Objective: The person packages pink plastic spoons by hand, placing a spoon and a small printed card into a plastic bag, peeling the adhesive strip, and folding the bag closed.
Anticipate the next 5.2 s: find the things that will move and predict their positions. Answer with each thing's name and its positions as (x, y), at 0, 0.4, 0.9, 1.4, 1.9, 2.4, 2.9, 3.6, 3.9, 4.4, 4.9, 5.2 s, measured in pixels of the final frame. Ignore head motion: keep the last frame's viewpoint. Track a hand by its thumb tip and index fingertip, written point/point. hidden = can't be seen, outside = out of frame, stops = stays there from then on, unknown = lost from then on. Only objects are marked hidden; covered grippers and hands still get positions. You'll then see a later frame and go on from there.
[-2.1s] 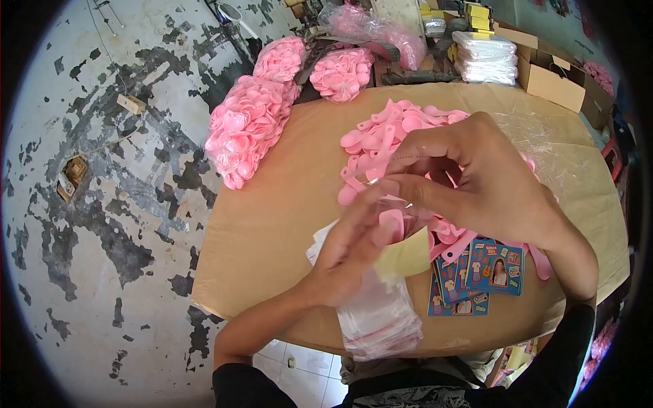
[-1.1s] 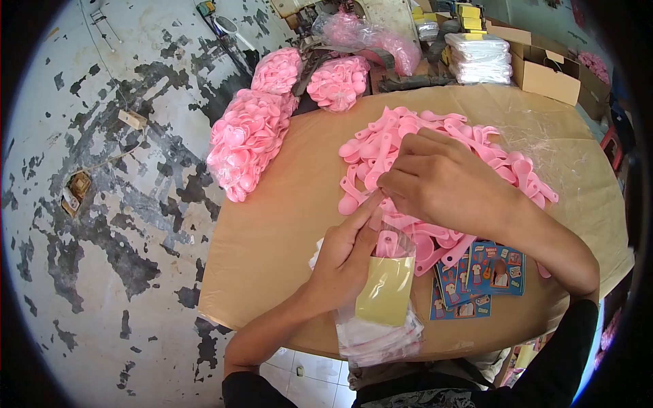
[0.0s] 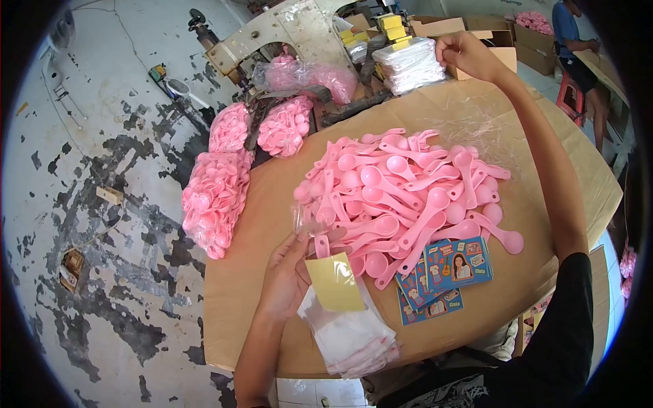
clear packet with pink spoon and yellow-backed card: (330, 269) (344, 276) (339, 271) (360, 279) (360, 282) (437, 265) hidden hidden hidden hidden hidden hidden
clear self-seal plastic bag: hidden hidden hidden hidden hidden hidden (340, 324) (375, 329) (319, 364) (308, 366) (329, 365) (374, 359)
blue printed card with yellow back: (458, 263) (458, 263) (458, 263) (458, 263) (458, 263) (458, 263) (458, 263) (458, 263) (458, 263) (457, 260) (438, 314) (455, 330)
left hand: (302, 233)/(321, 220) (298, 234)/(317, 211) (298, 235)/(316, 209) (331, 249)/(342, 230) (320, 255)/(333, 254) (326, 283)/(316, 251) (339, 368)/(325, 337) (336, 374)/(331, 341) (314, 368)/(327, 339) (361, 349)/(342, 331) (389, 338)/(368, 319) (434, 344)/(423, 324)
right hand: (445, 55)/(439, 59) (329, 260)/(322, 238) (329, 239)/(316, 233) (373, 237)/(349, 235) (383, 235)/(370, 247) (454, 259)/(449, 216) (472, 321)/(465, 305) (373, 306)/(367, 301) (425, 303)/(412, 282) (453, 246)/(455, 236) (439, 319)/(431, 307) (464, 332)/(448, 326)

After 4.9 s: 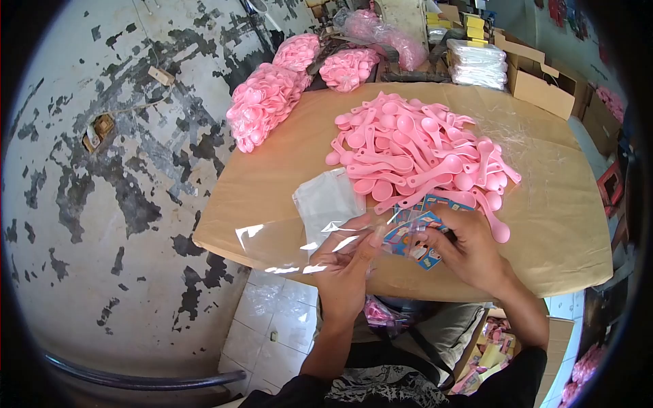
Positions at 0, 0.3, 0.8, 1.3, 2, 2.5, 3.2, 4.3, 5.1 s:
clear self-seal plastic bag: (311, 247) (351, 256) (428, 269) (434, 253) (417, 240) (429, 249) (431, 231) (429, 272) (447, 268)
blue printed card with yellow back: (418, 238) (426, 266) (411, 269) (401, 261) (386, 239) (410, 246) (425, 268) (424, 293) (442, 287)
pink plastic spoon: (491, 216) (491, 216) (491, 216) (501, 227) (518, 244) (435, 260) (418, 245) (424, 267) (439, 267)
left hand: (372, 234)/(361, 215) (405, 261)/(403, 240) (435, 264)/(414, 205) (432, 275)/(425, 236) (405, 244)/(403, 206) (387, 264)/(412, 230) (443, 266)/(450, 244) (419, 251)/(422, 234) (434, 247)/(439, 231)
right hand: (418, 237)/(415, 224) (434, 267)/(422, 252) (444, 268)/(437, 254) (477, 230)/(480, 227) (527, 244)/(526, 238) (453, 257)/(452, 235) (441, 159)/(442, 150) (429, 238)/(436, 227) (455, 225)/(462, 220)

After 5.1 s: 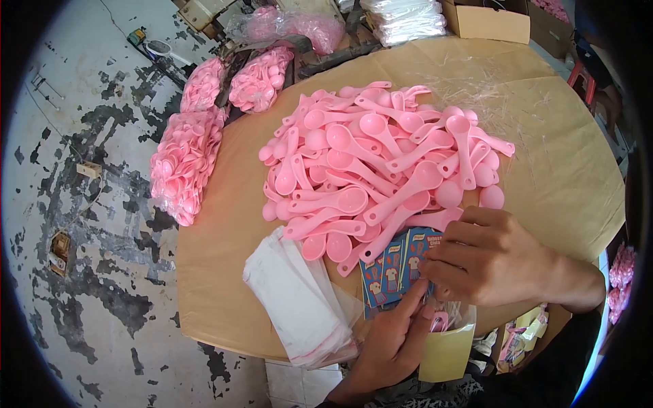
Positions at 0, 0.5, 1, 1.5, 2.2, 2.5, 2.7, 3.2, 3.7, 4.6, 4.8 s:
clear self-seal plastic bag: (449, 331) (443, 319) (446, 318) (446, 316) (440, 321) (440, 322) (442, 322) (445, 317) (454, 313) hidden hidden
blue printed card with yellow back: (447, 354) (452, 343) (453, 343) (453, 338) (443, 345) (444, 344) (446, 345) (452, 333) (458, 320) hidden hidden
pink plastic spoon: (439, 322) (429, 325) (432, 323) (429, 319) (424, 326) (425, 325) (426, 324) (423, 315) (430, 300) hidden hidden
left hand: (425, 310)/(428, 278) (411, 316)/(411, 277) (412, 312)/(411, 276) (410, 311)/(419, 285) (405, 314)/(419, 296) (403, 313)/(415, 292) (407, 313)/(418, 288) (412, 313)/(415, 285) (402, 315)/(418, 295) (321, 401)/(304, 394) (300, 354)/(286, 332)
right hand: (448, 276)/(456, 269) (565, 181)/(570, 172) (528, 117)/(516, 99) (496, 246)/(478, 224) (539, 128)/(535, 111) (530, 169)/(517, 131) (477, 304)/(458, 271) (462, 304)/(443, 296) (474, 274)/(454, 289) (542, 302)/(537, 287) (406, 335)/(410, 306)

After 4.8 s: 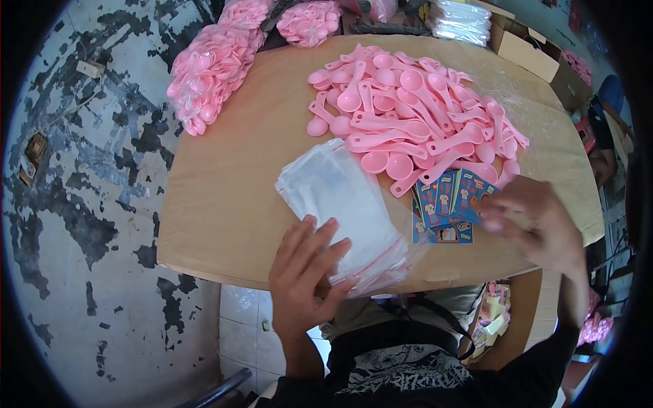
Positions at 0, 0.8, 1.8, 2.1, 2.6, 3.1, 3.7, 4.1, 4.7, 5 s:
clear self-seal plastic bag: (345, 214) (355, 281) (266, 265) (251, 271) (297, 283) (366, 316) (287, 237) (322, 258) (489, 207) (485, 239)
blue printed card with yellow back: (473, 198) (473, 198) (415, 245) (387, 238) (349, 267) (319, 316) (248, 254) (282, 267) (449, 203) (476, 279)
pink plastic spoon: hidden (382, 140) (382, 140) (382, 140) (382, 140) (382, 140) (386, 121) (388, 225) (460, 219) (464, 269)
left hand: (349, 276)/(340, 245) (372, 275)/(400, 250) (328, 258)/(318, 233) (306, 254)/(298, 231) (379, 279)/(359, 232) (344, 321)/(354, 282) (265, 250)/(242, 215) (287, 276)/(270, 232) (432, 298)/(351, 221) (488, 281)/(485, 235)
right hand: (487, 231)/(487, 209) (470, 261)/(463, 238) (420, 256)/(409, 241) (397, 261)/(385, 240) (388, 282)/(379, 264) (369, 307)/(395, 291) (410, 131)/(406, 119) (406, 239)/(392, 228) (532, 220)/(545, 218) (502, 212)/(513, 173)

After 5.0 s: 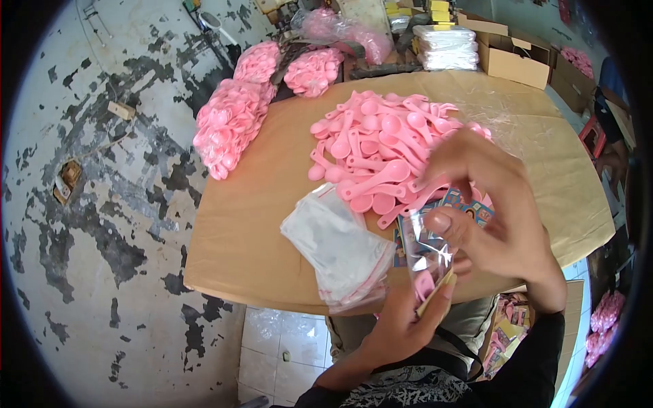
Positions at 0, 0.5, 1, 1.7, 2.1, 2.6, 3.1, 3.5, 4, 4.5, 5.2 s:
clear self-seal plastic bag: (428, 255) (429, 268) (430, 277) (431, 282) (426, 281) (423, 281) (418, 296) (424, 316) (435, 317) (427, 311) (421, 293)
blue printed card with yellow back: (436, 293) (431, 299) (432, 301) (430, 308) (423, 309) (422, 309) (418, 315) (422, 334) (435, 326) (424, 321) (421, 303)
pink plastic spoon: (424, 284) (420, 278) (425, 280) (420, 296) (417, 295) (416, 292) (412, 291) (419, 301) (426, 292) (422, 283) (408, 275)
left hand: (450, 295)/(448, 254) (403, 260)/(409, 234) (411, 262)/(406, 233) (396, 277)/(407, 240) (395, 276)/(410, 245) (389, 276)/(402, 242) (401, 290)/(413, 265) (405, 294)/(417, 274) (409, 293)/(425, 275) (391, 282)/(413, 274) (408, 300)/(397, 286)
right hand: (417, 228)/(426, 196) (434, 224)/(428, 212) (430, 241)/(426, 229) (532, 133)/(523, 121) (541, 141)/(535, 137) (447, 287)/(447, 239) (430, 283)/(422, 269) (438, 305)/(428, 295) (461, 283)/(441, 284) (464, 287)/(447, 295) (482, 246)/(468, 249)

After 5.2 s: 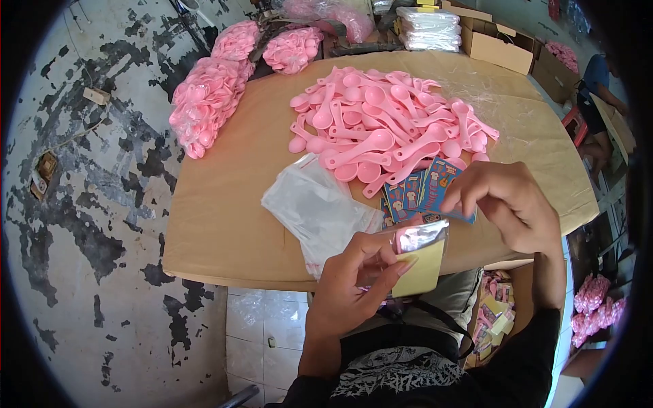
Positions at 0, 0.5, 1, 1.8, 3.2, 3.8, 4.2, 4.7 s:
clear self-seal plastic bag: (418, 258) (495, 276) hidden hidden hidden hidden hidden hidden
blue printed card with yellow back: (419, 268) (501, 278) hidden hidden hidden hidden hidden hidden
clear self-seal plastic bag: hidden (316, 217) (310, 214) (323, 250) (348, 191) (373, 168) (403, 162) (439, 223)
blue printed card with yellow back: (445, 189) (445, 189) (445, 189) (445, 189) (454, 173) (450, 201) (438, 191) (412, 233)
left hand: (404, 266)/(392, 252) (307, 271)/(303, 249) (317, 261)/(321, 241) (370, 265)/(375, 229) (394, 193)/(394, 177) (431, 198)/(428, 185) (460, 208)/(451, 185) (457, 202)/(445, 166)
right hand: (478, 206)/(465, 208) (510, 241)/(504, 221) (339, 209)/(356, 203) (419, 244)/(409, 236) (467, 177)/(460, 173) (465, 199)/(455, 191) (467, 195)/(457, 188) (450, 222)/(440, 205)

